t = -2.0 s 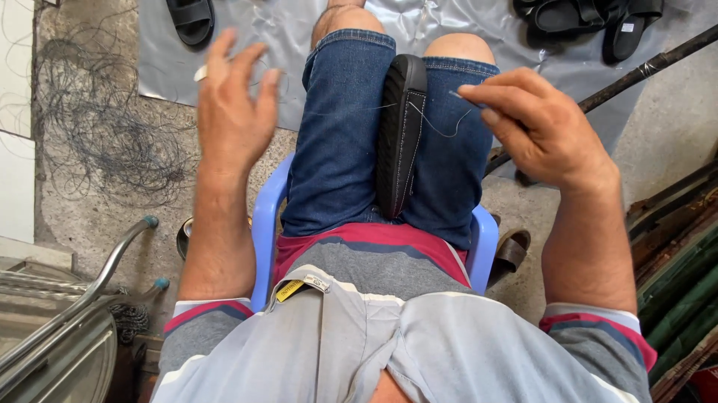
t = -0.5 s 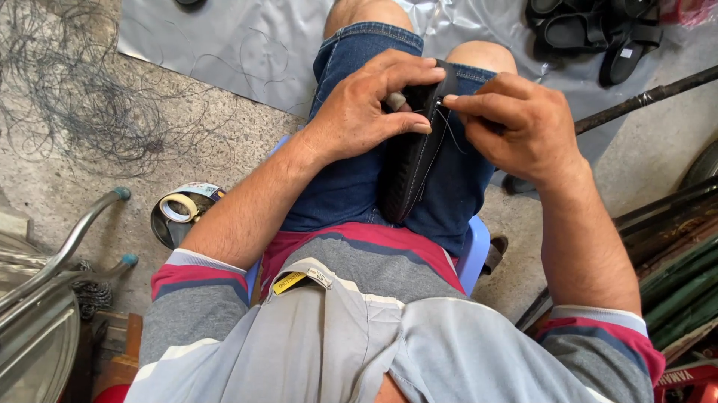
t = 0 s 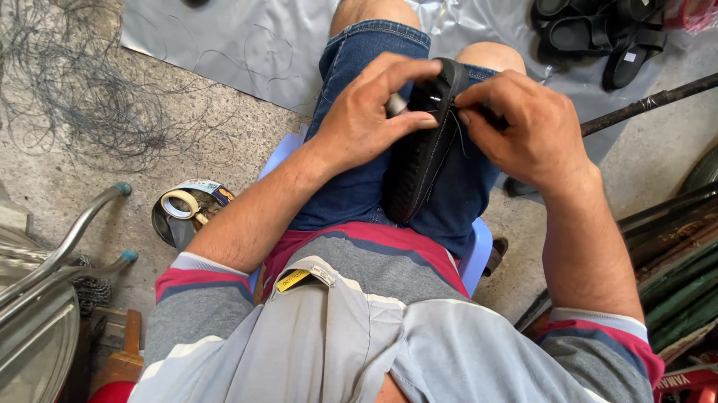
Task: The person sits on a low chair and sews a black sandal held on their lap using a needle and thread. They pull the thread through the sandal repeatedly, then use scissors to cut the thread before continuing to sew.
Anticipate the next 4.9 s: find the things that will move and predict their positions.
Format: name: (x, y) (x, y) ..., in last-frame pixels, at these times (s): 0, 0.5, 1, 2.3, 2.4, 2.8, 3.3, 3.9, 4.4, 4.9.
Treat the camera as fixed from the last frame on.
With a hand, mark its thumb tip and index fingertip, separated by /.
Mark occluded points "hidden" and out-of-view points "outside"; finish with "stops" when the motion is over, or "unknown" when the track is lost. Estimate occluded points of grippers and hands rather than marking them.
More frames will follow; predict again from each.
sewing awl needle: (442, 100) (446, 102) hidden (457, 108) (457, 117) (459, 109) (461, 100) (458, 100) (501, 112) (457, 103)
thin sewing thread: (460, 134) (420, 131) hidden (447, 124) (451, 126) (474, 123) (443, 117) (424, 103) (414, 102) (464, 131)
left hand: (434, 119)/(437, 69) (423, 126)/(430, 121) (413, 115)/(465, 55) (433, 141)/(440, 139) (434, 140)/(440, 140) (410, 126)/(427, 83) (361, 160)/(388, 174) (401, 113)/(431, 83) (304, 46)/(293, 41) (431, 128)/(448, 71)
right hand: (466, 112)/(464, 101) (474, 117)/(465, 77) (481, 124)/(468, 75) (450, 134)/(463, 134) (459, 134)/(458, 135) (513, 113)/(539, 77) (471, 95)/(470, 88) (465, 97)/(469, 92) (525, 137)/(507, 107) (492, 115)/(465, 99)

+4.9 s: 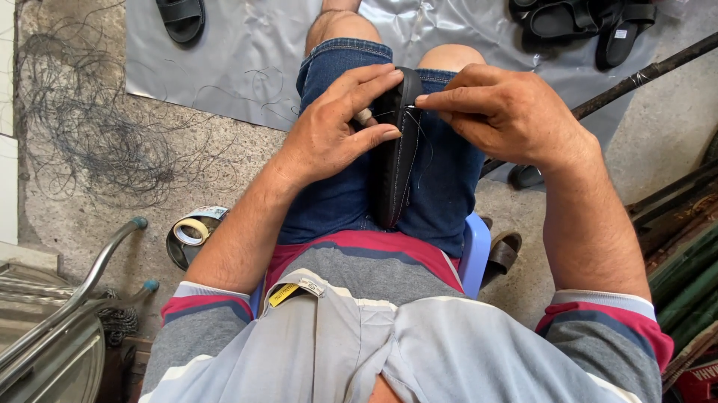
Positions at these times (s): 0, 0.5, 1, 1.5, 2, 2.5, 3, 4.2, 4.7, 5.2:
sewing awl needle: (414, 106) (412, 105) (416, 105) (413, 105) (401, 105) (404, 105) hidden (427, 103) (437, 83) (448, 59)
thin sewing thread: (423, 132) (422, 132) (421, 128) (419, 126) (389, 112) (392, 114) (420, 130) (415, 117) (420, 130) (382, 118)
left hand: (393, 133)/(397, 77) (392, 132)/(397, 79) (397, 132)/(400, 79) (399, 131)/(404, 79) (382, 120)/(382, 105) (383, 116)/(387, 109) (379, 122)/(420, 62) (406, 139)/(409, 131) (394, 133)/(402, 124) (311, 130)/(336, 153)
right hand: (450, 113)/(419, 101) (444, 108)/(415, 100) (459, 106)/(421, 99) (438, 101)/(419, 98) (425, 109)/(418, 98) (435, 112)/(416, 92) (446, 115)/(413, 92) (417, 127)/(431, 124) (456, 125)/(459, 132) (453, 35)/(444, 37)

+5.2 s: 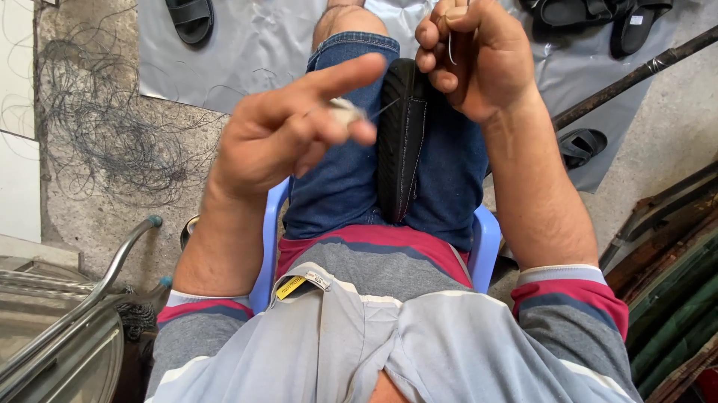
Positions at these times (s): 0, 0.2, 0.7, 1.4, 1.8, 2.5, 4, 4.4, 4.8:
sewing awl needle: (451, 48) (448, 48) (451, 63) (417, 103) (417, 100) (398, 100) (482, 80) (455, 88) (445, 88)
thin sewing thread: (385, 109) (413, 100) (401, 102) (421, 127) (421, 127) hidden (450, 91) (439, 84) (432, 86)
left hand: (312, 119)/(338, 142) (399, 151)/(396, 81) (355, 108)/(373, 99) (398, 128)/(403, 65) (402, 126)/(407, 70) (400, 127)/(402, 69) (386, 118)/(421, 70) (435, 111)/(440, 98) (417, 98)/(420, 96)
right hand: (455, 23)/(446, 26) (451, 25)/(444, 29) (451, 23)/(431, 37) (456, 113)/(424, 98) (443, 115)/(423, 99) (426, 104)/(417, 98) (521, 107)/(498, 62) (501, 113)/(468, 82) (459, 94)/(450, 92)

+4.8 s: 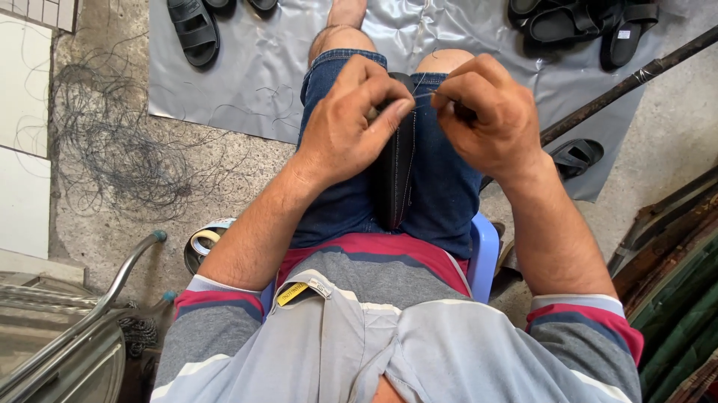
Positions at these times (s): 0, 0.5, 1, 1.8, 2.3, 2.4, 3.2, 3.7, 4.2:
black sandal with white stitching: (394, 151) (394, 149) (396, 144) (396, 144) (396, 144) (397, 150) (379, 125) (394, 113) (413, 115)
sewing awl needle: (432, 95) (405, 110) hidden hidden hidden hidden hidden hidden hidden
thin sewing thread: (420, 94) (399, 111) (368, 104) (410, 109) (427, 111) stops
red thread snips: hidden hidden hidden hidden hidden (437, 142) (417, 140) (438, 131) (440, 123)
left hand: (405, 105)/(408, 102) (382, 100)/(387, 86) (266, 94)/(286, 113) (345, 121)/(357, 136) (408, 130)/(409, 58) (424, 132)/(433, 83) (369, 103)/(373, 80) (380, 97)/(384, 71) (402, 129)/(394, 58)
right hand: (446, 101)/(437, 99) (416, 117)/(413, 113) (405, 158)/(402, 151) (459, 102)/(442, 114) (501, 160)/(498, 164) (484, 167)/(480, 167) (416, 146)/(416, 142) (434, 139)/(442, 144) (433, 135)/(432, 135)

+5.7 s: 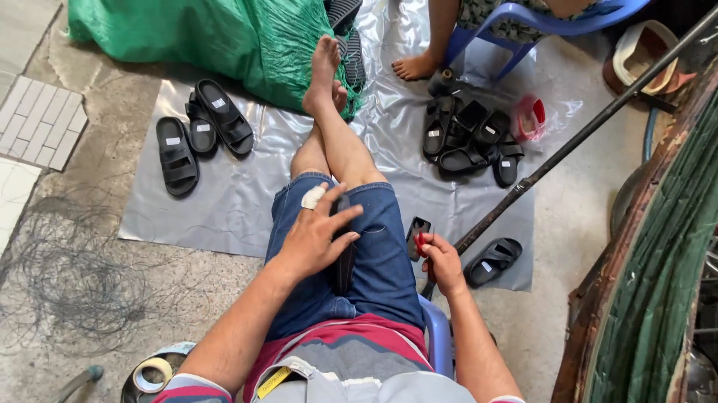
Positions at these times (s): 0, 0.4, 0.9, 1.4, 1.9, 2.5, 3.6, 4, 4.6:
black sandal with white stitching: (344, 249) (347, 235) (346, 215) stops
thin sewing thread: (371, 215) (371, 215) (371, 215) (371, 215) (349, 214) (344, 215) (355, 217) (356, 217) hidden
red thread snips: (421, 242) (396, 235) (417, 218) (408, 218) (388, 219) (360, 218) (363, 222) (364, 221) (387, 219)
left hand: (356, 237)/(360, 210) (360, 236)/(355, 195) (328, 208)/(331, 203) (362, 244)/(365, 205) (327, 214)/(331, 210) (329, 213)/(334, 215) (340, 217)/(342, 219) (339, 216)/(343, 220) (304, 214)/(291, 196)
right hand: (424, 246)/(419, 237) (403, 236)/(400, 232) (421, 216)/(417, 212) (413, 211)/(413, 206) (380, 227)/(385, 209) (358, 221)/(358, 209) (352, 224)/(355, 213) (353, 224)/(355, 213) (379, 223)/(386, 211)

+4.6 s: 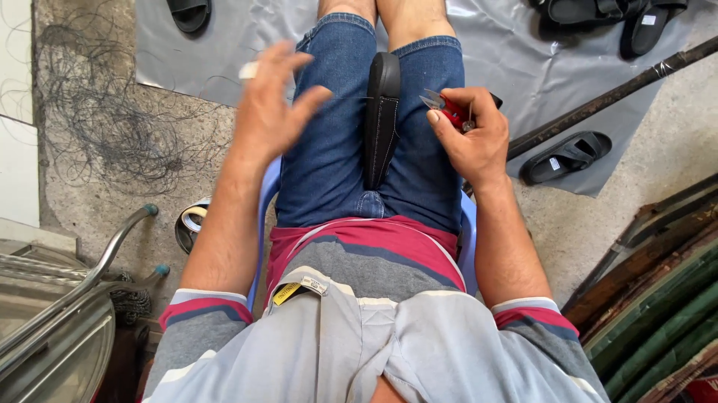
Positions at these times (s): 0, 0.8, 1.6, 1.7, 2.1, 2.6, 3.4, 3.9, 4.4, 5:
black sandal with white stitching: (380, 121) (456, 117) (449, 112) (448, 112) (414, 124) (578, 182) (579, 196) stops
red thread snips: (445, 109) (503, 130) (503, 128) (503, 126) (537, 110) (675, 221) (500, 182) (465, 93) (466, 82) (453, 167)
left hand: (328, 90)/(311, 58) (455, 126)/(469, 113) (463, 123)/(476, 114) (463, 122)/(474, 115) (466, 124)/(472, 121) (403, 119)/(402, 117) (269, 9)/(277, 10) outside outside (210, 16)/(219, 18)
right hand: (434, 114)/(447, 97) (497, 138)/(503, 119) (496, 131)/(511, 125) (494, 132)/(501, 117) (508, 112)/(540, 91) (647, 207)/(666, 225) (486, 185)/(488, 187) (447, 91)/(448, 98) (448, 78)/(448, 84) (445, 172)/(446, 164)

